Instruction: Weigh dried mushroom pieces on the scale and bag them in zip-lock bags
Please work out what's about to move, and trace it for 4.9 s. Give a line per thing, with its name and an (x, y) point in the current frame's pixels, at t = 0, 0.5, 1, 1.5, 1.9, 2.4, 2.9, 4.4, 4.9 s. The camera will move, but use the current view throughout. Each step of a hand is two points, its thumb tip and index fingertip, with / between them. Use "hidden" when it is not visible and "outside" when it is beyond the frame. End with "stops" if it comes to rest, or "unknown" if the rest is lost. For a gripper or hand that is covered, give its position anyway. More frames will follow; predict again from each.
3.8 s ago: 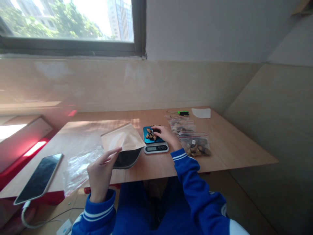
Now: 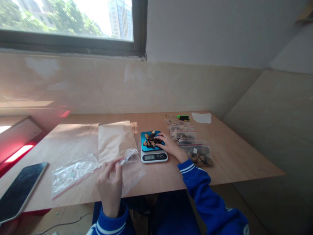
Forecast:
clear zip-lock bag: (131, 170) (138, 159) (138, 159) (133, 161) stops
dark dried mushroom piece: (158, 142) (162, 138) (146, 150) (134, 165) (134, 166) (134, 166) hidden hidden hidden
small bunch of dried mushroom pieces: hidden hidden hidden (152, 143) (156, 142) (154, 137) (133, 162) hidden hidden
brown dried mushroom piece: hidden hidden hidden hidden hidden hidden (147, 143) (148, 141) (139, 147)
left hand: (119, 163)/(124, 159) (128, 153)/(134, 149) (130, 151)/(134, 147) (125, 153)/(127, 150) (123, 154)/(127, 152) (126, 154)/(129, 152) (125, 155)/(128, 151) (123, 155)/(128, 154) (124, 155)/(127, 151)
right hand: (156, 144)/(154, 139) (160, 140)/(159, 136) (145, 155)/(139, 141) (149, 146)/(148, 136) (155, 143)/(152, 140) (153, 142)/(152, 135) (148, 136)/(146, 131) (146, 143)/(143, 141) (139, 148)/(134, 138)

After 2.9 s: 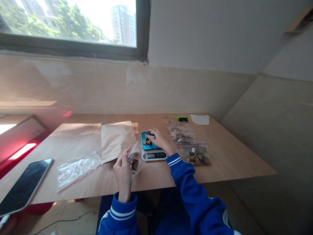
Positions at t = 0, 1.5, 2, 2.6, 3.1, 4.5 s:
clear zip-lock bag: (134, 160) (133, 160) (134, 160) (133, 161) (132, 161) (128, 164)
brown dried mushroom piece: (148, 142) (148, 141) (140, 144) (146, 185) (146, 185) (156, 170)
left hand: (127, 152)/(130, 148) (125, 152)/(129, 151) (126, 152)/(129, 149) (124, 152)/(127, 150) (123, 152)/(127, 150) (118, 155)/(122, 158)
right hand: (148, 135)/(147, 130) (146, 142)/(144, 140) (141, 145)/(136, 135) (157, 141)/(155, 138) (140, 150)/(139, 141) (153, 168)/(153, 170)

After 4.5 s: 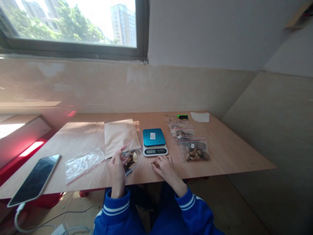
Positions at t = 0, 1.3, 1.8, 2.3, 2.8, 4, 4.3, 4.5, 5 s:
clear zip-lock bag: (130, 159) (155, 163) (150, 165) (152, 163) (151, 167) (152, 173) stops
left hand: (121, 150)/(125, 153) (139, 160)/(146, 152) (132, 155)/(134, 157) (132, 158)/(135, 160) (145, 162)/(145, 159) (147, 167)/(148, 165) (150, 168)/(151, 166) (148, 166)/(147, 165) (150, 166)/(149, 163)
right hand: (154, 163)/(155, 165) (175, 148)/(172, 149) (170, 152)/(167, 152) (174, 152)/(172, 155) (154, 161)/(154, 163) (152, 163)/(152, 166) (157, 162)/(154, 168) (152, 163)/(151, 166) (156, 162)/(154, 169)

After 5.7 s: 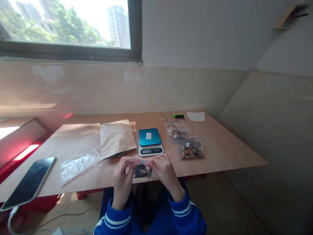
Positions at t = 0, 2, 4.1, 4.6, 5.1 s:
clear zip-lock bag: (144, 170) (187, 154) (187, 150) stops
handful of pale and brown mushroom pieces: hidden hidden hidden (124, 151) (127, 141)
left hand: (136, 162)/(137, 162) (124, 157)/(124, 152) (121, 151)/(121, 147) (117, 144)/(117, 139) (116, 135)/(114, 133)
right hand: (147, 162)/(147, 165) (198, 144)/(196, 149) unknown

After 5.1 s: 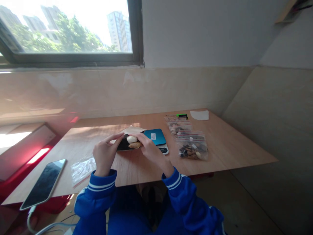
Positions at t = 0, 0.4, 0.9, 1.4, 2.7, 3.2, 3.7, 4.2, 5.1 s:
handful of pale and brown mushroom pieces: (134, 142) (155, 127) (152, 136) (151, 136) (153, 136) (151, 133) (155, 128) (151, 134) (149, 134)
left hand: (122, 136)/(121, 134) (120, 135)/(119, 133) (119, 136)/(117, 134) (120, 137)/(119, 135) (124, 139)/(123, 136) (130, 141)/(129, 138) (122, 138)/(121, 136) (122, 138)/(121, 136) (127, 147)/(128, 143)
right hand: (141, 144)/(128, 134) (156, 133)/(152, 122) (154, 136)/(148, 130) (153, 134)/(150, 131) (151, 133)/(149, 127) (152, 134)/(148, 128) (154, 127)/(155, 123) (149, 133)/(150, 128) unknown

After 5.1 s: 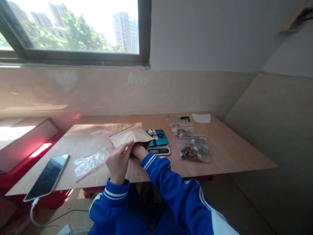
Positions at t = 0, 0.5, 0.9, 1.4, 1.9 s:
brown dried mushroom slices: hidden hidden (133, 151) (139, 143) (162, 140)
left hand: (131, 145)/(132, 141) (125, 142)/(125, 139) (126, 143)/(126, 139) (125, 139)/(124, 135) (124, 137)/(122, 135)

